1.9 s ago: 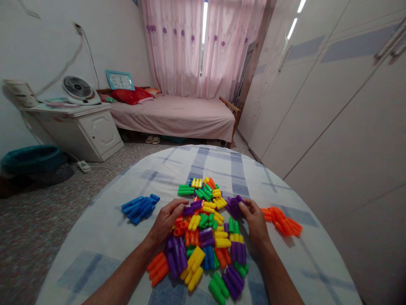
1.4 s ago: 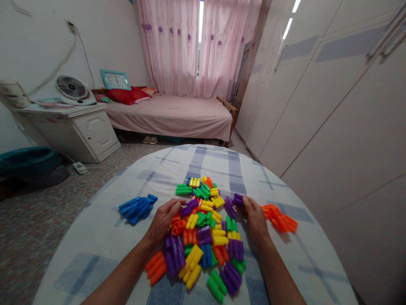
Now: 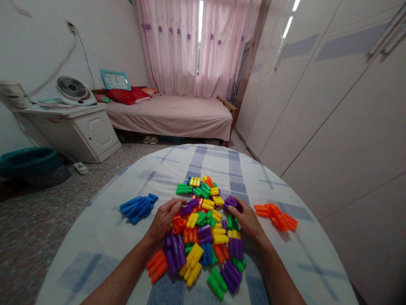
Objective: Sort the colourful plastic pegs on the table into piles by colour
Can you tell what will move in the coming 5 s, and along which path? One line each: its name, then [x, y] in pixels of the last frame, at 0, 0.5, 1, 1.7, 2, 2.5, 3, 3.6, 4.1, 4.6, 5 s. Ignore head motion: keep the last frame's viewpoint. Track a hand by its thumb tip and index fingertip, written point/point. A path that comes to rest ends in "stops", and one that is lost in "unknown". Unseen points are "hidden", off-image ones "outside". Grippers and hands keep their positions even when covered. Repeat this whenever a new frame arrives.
purple peg block: [190, 206] [192, 203] [190, 205] [199, 203] [194, 192] [205, 189] [185, 187] [190, 194] [188, 193] [189, 196] [191, 198]
left hand: [181, 202]/[188, 202] [187, 209]/[190, 202] [191, 214]/[193, 201] [200, 208]/[200, 200] [196, 199]/[196, 192] [207, 194]/[206, 188] [185, 190]/[184, 184] [190, 197]/[189, 191] stops

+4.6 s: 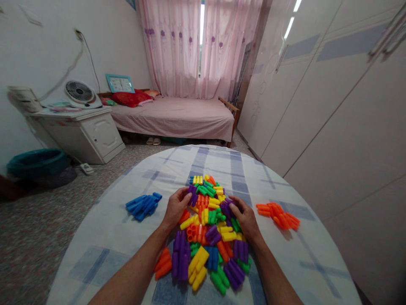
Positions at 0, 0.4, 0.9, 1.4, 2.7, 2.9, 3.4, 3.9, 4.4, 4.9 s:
purple peg block: [192, 195] [194, 197] [199, 201] [206, 205] [212, 208] stops
purple peg block: [228, 208] [231, 207] [237, 201] [226, 207] [223, 216] stops
left hand: [193, 194]/[193, 190] [193, 194]/[194, 190] [197, 197]/[197, 191] [203, 202]/[204, 195] [207, 205]/[208, 207] [200, 199]/[203, 198] [190, 194]/[191, 188] [191, 193]/[193, 190] [189, 190]/[192, 189] [205, 205]/[206, 195]
right hand: [231, 204]/[229, 197] [235, 200]/[232, 197] [240, 199]/[237, 193] [229, 207]/[225, 200] [231, 203]/[227, 197] [236, 207]/[233, 202] [234, 212]/[231, 204] [234, 214]/[229, 202] [233, 205]/[229, 193] [220, 209]/[215, 199]

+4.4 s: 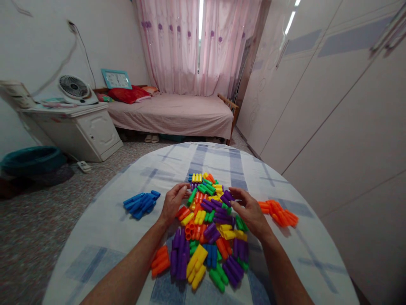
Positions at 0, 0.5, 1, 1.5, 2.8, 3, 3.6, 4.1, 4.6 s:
purple peg block: [207, 205] [209, 206] [192, 190] [188, 190] [188, 192] [187, 193] [190, 191] stops
purple peg block: [222, 216] [221, 214] [219, 212] [229, 202] [233, 201] [227, 209] hidden hidden hidden
purple peg block: hidden hidden [209, 204] [209, 204] [209, 204] [209, 204] [209, 203] [213, 204] [230, 193]
left hand: [188, 188]/[191, 187] [204, 203]/[205, 193] [196, 196]/[195, 186] [190, 193]/[190, 185] [190, 197]/[193, 185] [189, 196]/[192, 185] [193, 196]/[194, 186] [191, 197]/[193, 185] [188, 198]/[191, 184]
right hand: [232, 203]/[228, 191] [219, 207]/[213, 197] [219, 219]/[216, 200] [226, 204]/[223, 197] [230, 201]/[230, 191] [227, 204]/[224, 192] [216, 210]/[214, 204] [221, 208]/[219, 205] [237, 198]/[237, 196]

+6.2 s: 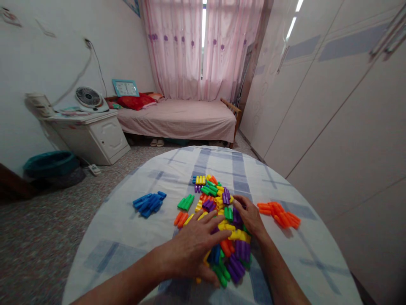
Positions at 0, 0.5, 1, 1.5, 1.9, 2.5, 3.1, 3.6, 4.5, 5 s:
purple peg block: [188, 252] [190, 253] [207, 229] [207, 200] [192, 203] [193, 203] [193, 201] [197, 210] [191, 205] [191, 208]
yellow peg block: [203, 255] [203, 255] [220, 227] [222, 204] [215, 205] stops
blue peg block: [215, 254] [215, 254] [223, 232] [229, 214] stops
left hand: [221, 282]/[234, 232] [193, 296]/[197, 240] [216, 242]/[216, 220] [214, 204]/[210, 189] [186, 199]/[190, 191] [188, 204]/[193, 194] [194, 203]/[194, 198] [192, 204]/[198, 203] [188, 200]/[192, 198] [190, 199]/[194, 201]

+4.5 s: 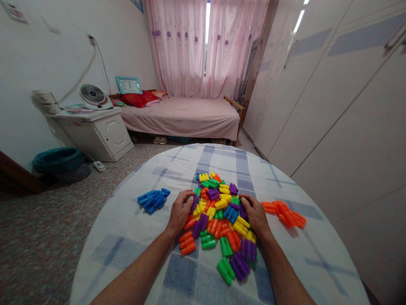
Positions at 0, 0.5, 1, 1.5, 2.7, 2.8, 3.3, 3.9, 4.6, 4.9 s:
purple peg block: [239, 265] [239, 265] [239, 265] [239, 265] [232, 264] [232, 261] [234, 204] hidden hidden hidden
green peg block: [226, 270] [226, 270] [226, 270] [226, 270] [220, 261] [219, 257] [220, 266] stops
left hand: [192, 198]/[196, 195] [194, 197]/[198, 199] [189, 194]/[196, 197] stops
right hand: [242, 199]/[238, 197] [243, 198]/[239, 197] [243, 199]/[239, 197] [246, 191]/[238, 189] [226, 269]/[227, 231] [226, 259]/[223, 230] [228, 205]/[226, 198] [243, 234]/[242, 214] [233, 206]/[233, 197] [244, 203]/[242, 197]

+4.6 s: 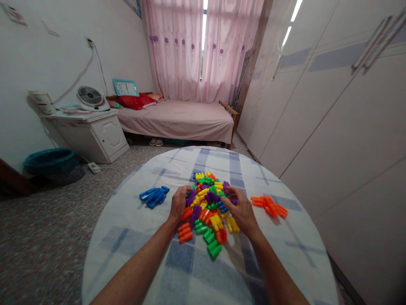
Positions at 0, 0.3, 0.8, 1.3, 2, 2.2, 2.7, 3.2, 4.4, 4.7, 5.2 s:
green peg block: [214, 249] [214, 249] [214, 249] [214, 249] [214, 249] [221, 244] hidden hidden [198, 204] [196, 205] hidden
orange peg block: [221, 236] [221, 236] [221, 236] [221, 236] [221, 236] [221, 236] [228, 235] [216, 208] [196, 195] [196, 195] hidden
left hand: [185, 189]/[193, 192] [186, 189]/[193, 192] [191, 190]/[195, 189] [196, 193]/[197, 190] unknown
right hand: [226, 199]/[226, 192] [235, 197]/[234, 193] [235, 198]/[234, 195] stops

